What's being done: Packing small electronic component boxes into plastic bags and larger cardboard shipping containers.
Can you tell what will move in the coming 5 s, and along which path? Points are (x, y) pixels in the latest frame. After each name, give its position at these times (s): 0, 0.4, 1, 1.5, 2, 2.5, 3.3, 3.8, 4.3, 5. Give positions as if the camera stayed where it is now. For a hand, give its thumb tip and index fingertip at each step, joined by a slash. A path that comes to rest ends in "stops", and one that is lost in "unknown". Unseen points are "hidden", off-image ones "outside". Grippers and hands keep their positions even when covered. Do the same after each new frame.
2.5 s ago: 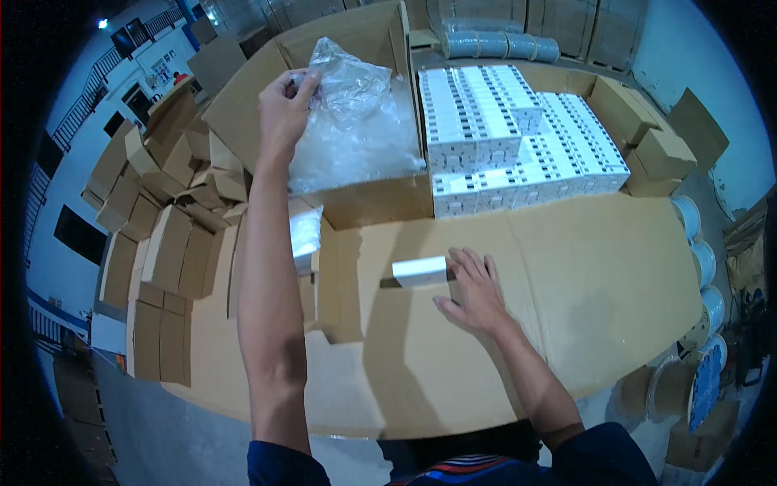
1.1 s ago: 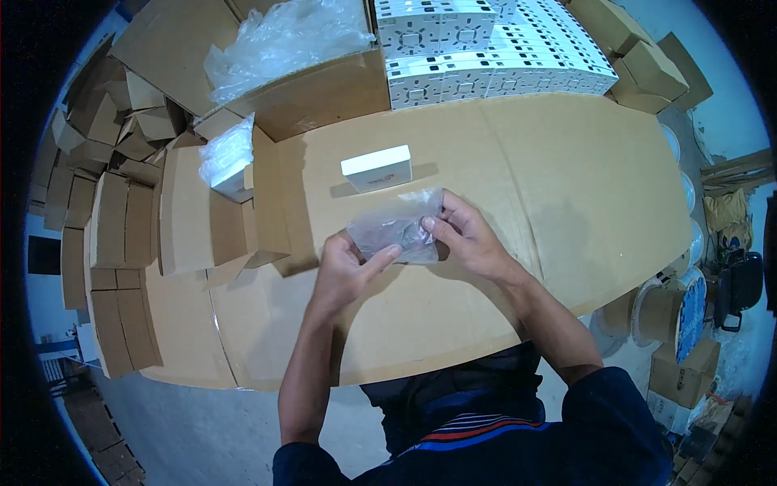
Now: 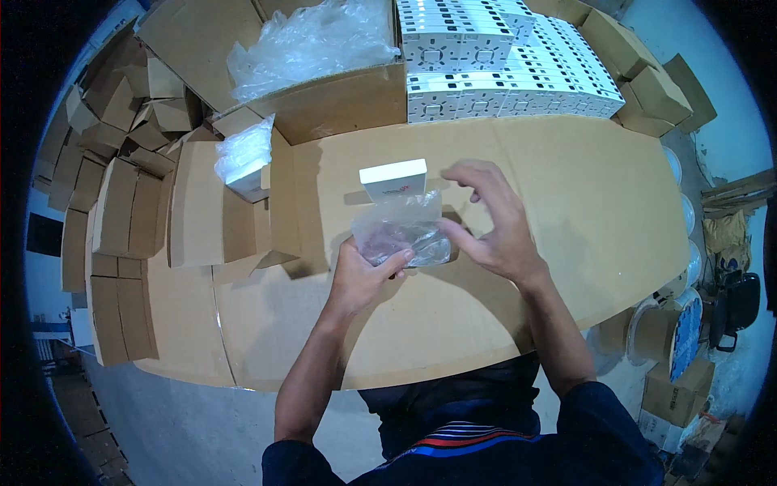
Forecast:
small white component box with logo: (393, 180) (393, 180) (393, 180) (393, 180) (393, 180) (393, 180) (393, 180) (393, 180) (393, 179) (410, 140)
left hand: (409, 253)/(403, 235) (404, 253)/(396, 241) (410, 251)/(403, 238) (410, 256)/(402, 242) (415, 268)/(405, 234) (414, 266)/(399, 234) (411, 265)/(397, 238) (409, 262)/(398, 236) (408, 260)/(396, 235) (402, 254)/(390, 235)
right hand: (446, 214)/(456, 181) (428, 212)/(430, 198) (431, 208)/(429, 193) (435, 218)/(431, 209) (427, 245)/(412, 234) (420, 253)/(406, 249) (419, 265)/(414, 253) (438, 179)/(421, 164) (422, 183)/(417, 163) (456, 153)/(463, 147)

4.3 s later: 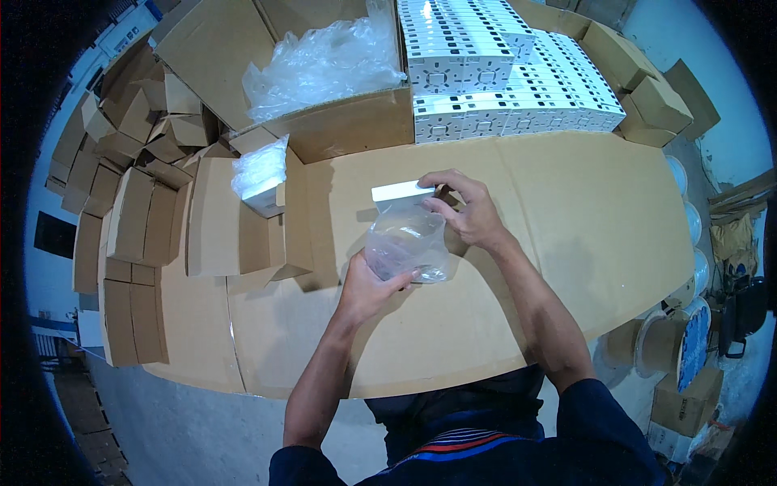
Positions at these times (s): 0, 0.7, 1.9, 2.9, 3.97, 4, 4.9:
clear plastic bag: (407, 244) (401, 240) (403, 245) (380, 228) (381, 232) (380, 235) (379, 228)
small white component box with logo: (403, 198) (419, 162) (407, 224) (383, 230) stops
left hand: (415, 273)/(405, 250) (409, 268)/(399, 250) (401, 258)/(391, 230) (360, 220)/(361, 206) (375, 235)/(366, 215) (375, 238)/(369, 220) (357, 217)/(367, 215)
right hand: (429, 203)/(424, 185) (458, 177)/(465, 170) (431, 208)/(434, 196) (411, 205)/(412, 197) (403, 225)/(398, 202) (404, 229)/(398, 208) (405, 210)/(398, 197)

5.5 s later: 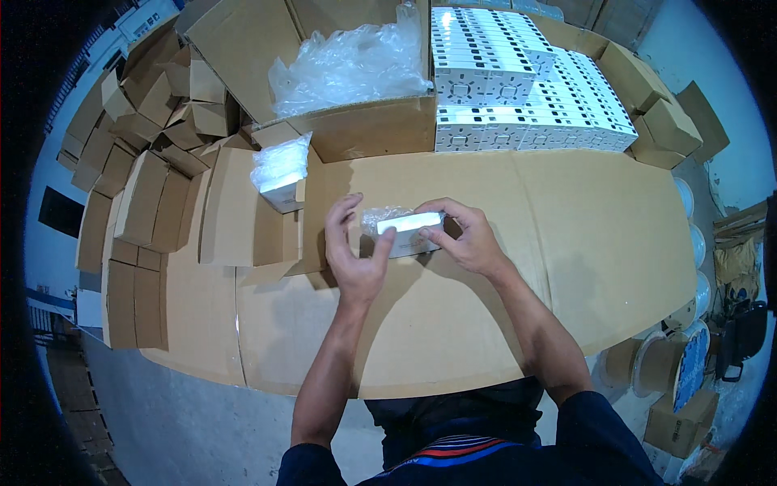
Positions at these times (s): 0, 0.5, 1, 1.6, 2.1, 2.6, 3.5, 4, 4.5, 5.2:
clear plastic bag: (404, 231) (410, 234) (422, 236) (352, 178) (270, 213) (276, 227) (283, 214) (274, 192) stops
small white component box with logo: (409, 233) (410, 234) (422, 237) (353, 182) (272, 215) (278, 228) (284, 217) (278, 197) stops
small white component box with logo: hidden hidden hidden hidden hidden hidden hidden hidden (587, 38) (573, 49)
left hand: (389, 226)/(356, 201) (412, 242)/(403, 217) (416, 248)/(405, 227) (384, 285)/(366, 252) (363, 299)/(347, 267) (364, 299)/(350, 272) (364, 290)/(360, 273) (380, 283)/(375, 255) (455, 230)/(454, 204) (485, 209)/(487, 193)
right hand: (424, 231)/(419, 214) (430, 236)/(425, 219) (439, 238)/(435, 223) (337, 214)/(333, 194) (242, 237)/(231, 223) (246, 246)/(229, 235) (248, 238)/(246, 229) (277, 249)/(261, 206) (577, 88)/(576, 72) (586, 56)/(586, 40)

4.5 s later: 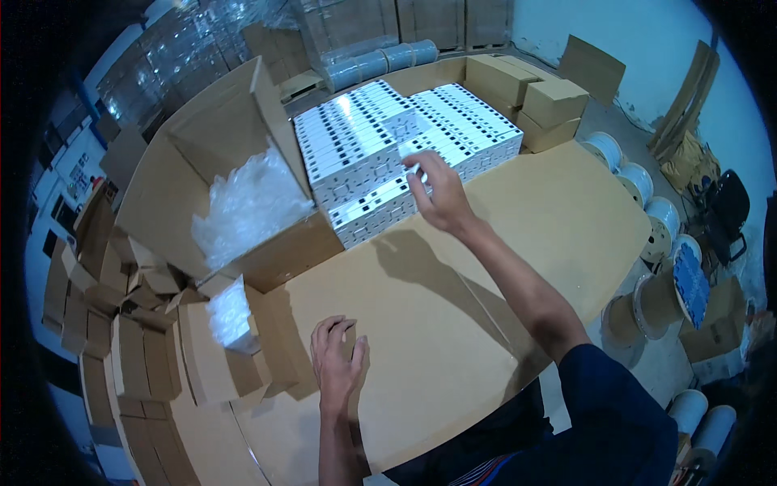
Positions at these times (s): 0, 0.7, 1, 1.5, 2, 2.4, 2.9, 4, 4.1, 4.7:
small white component box with logo: (402, 125) (417, 120) (423, 124) (389, 249) (330, 334) (335, 317) (341, 324) stops
left hand: (362, 344)/(352, 325) (378, 319)/(375, 306) (375, 323)/(372, 310) (344, 341)/(330, 324) (301, 347)/(305, 334) (319, 343)/(306, 330) (324, 348)/(310, 335) (220, 216)/(215, 208) (217, 188)/(214, 182) (242, 158)/(239, 155)
right hand: (410, 181)/(404, 165) (431, 119)/(425, 103) (439, 124)/(430, 111) (402, 256)/(393, 241) (347, 347)/(337, 335) (350, 327)/(348, 307) (358, 332)/(352, 312) (353, 337)/(346, 310) (351, 334)/(344, 309) (334, 316)/(330, 296)

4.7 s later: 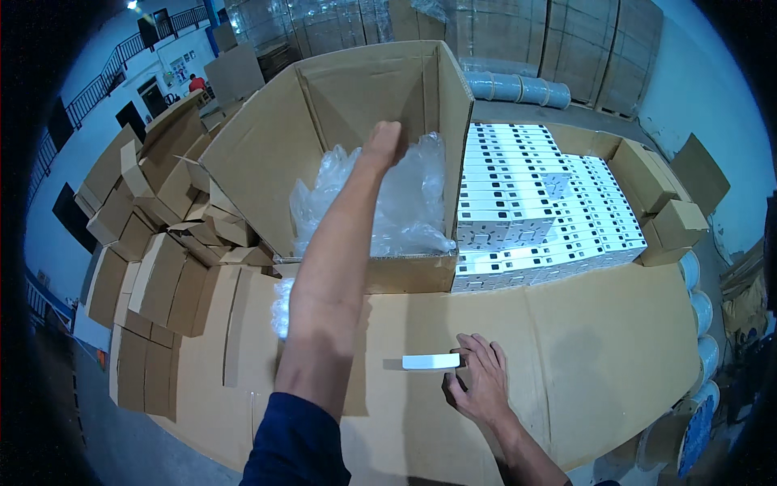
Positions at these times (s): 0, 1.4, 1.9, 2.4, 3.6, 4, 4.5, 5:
clear plastic bag: hidden (459, 460) (455, 445) (445, 439) (439, 450) (439, 451) (436, 447) (436, 435)
left hand: (400, 144)/(397, 138) (434, 443)/(434, 434) (428, 443)/(431, 432) (444, 458)/(442, 438) (443, 459)/(437, 438) stops
right hand: (454, 377)/(459, 355) (476, 468)/(474, 446) (474, 451)/(470, 444) (463, 443)/(458, 436) (444, 454)/(446, 447) (449, 459)/(432, 436) (453, 461)/(447, 453) (475, 411)/(470, 397)

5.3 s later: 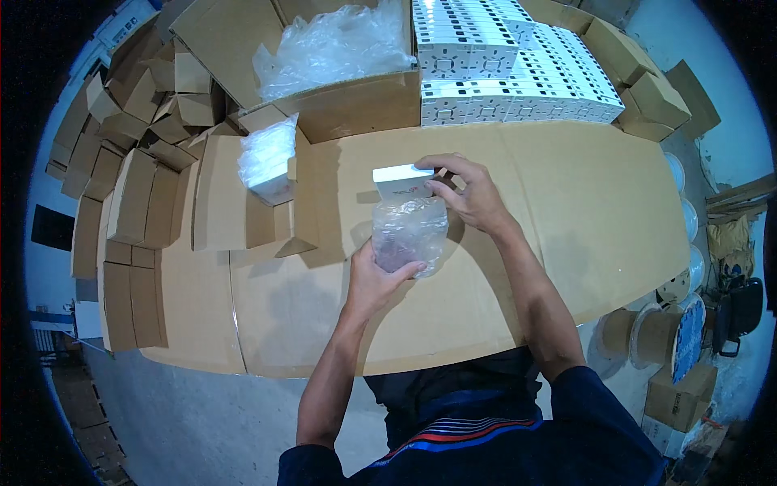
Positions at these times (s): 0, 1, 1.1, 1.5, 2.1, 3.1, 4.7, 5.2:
small white component box with logo: (403, 181) (422, 190) (420, 193) (428, 197) (415, 206) (406, 185) (414, 208) (411, 209)
clear plastic bag: (409, 236) (408, 238) (407, 239) (406, 240) (404, 241) (421, 225) (413, 202) (407, 200)
left hand: (421, 264)/(405, 239) (416, 262)/(400, 235) (415, 261)/(400, 234) (414, 262)/(400, 235) (413, 259)/(394, 230) (402, 204)/(400, 189) (353, 196)/(362, 170) (398, 211)/(386, 190)
right hand: (431, 188)/(419, 161) (456, 189)/(462, 174) (453, 191)/(459, 176) (456, 188)/(465, 173) (444, 196)/(448, 182) (452, 191)/(449, 183) (448, 183)/(445, 178) (438, 208)/(432, 180)

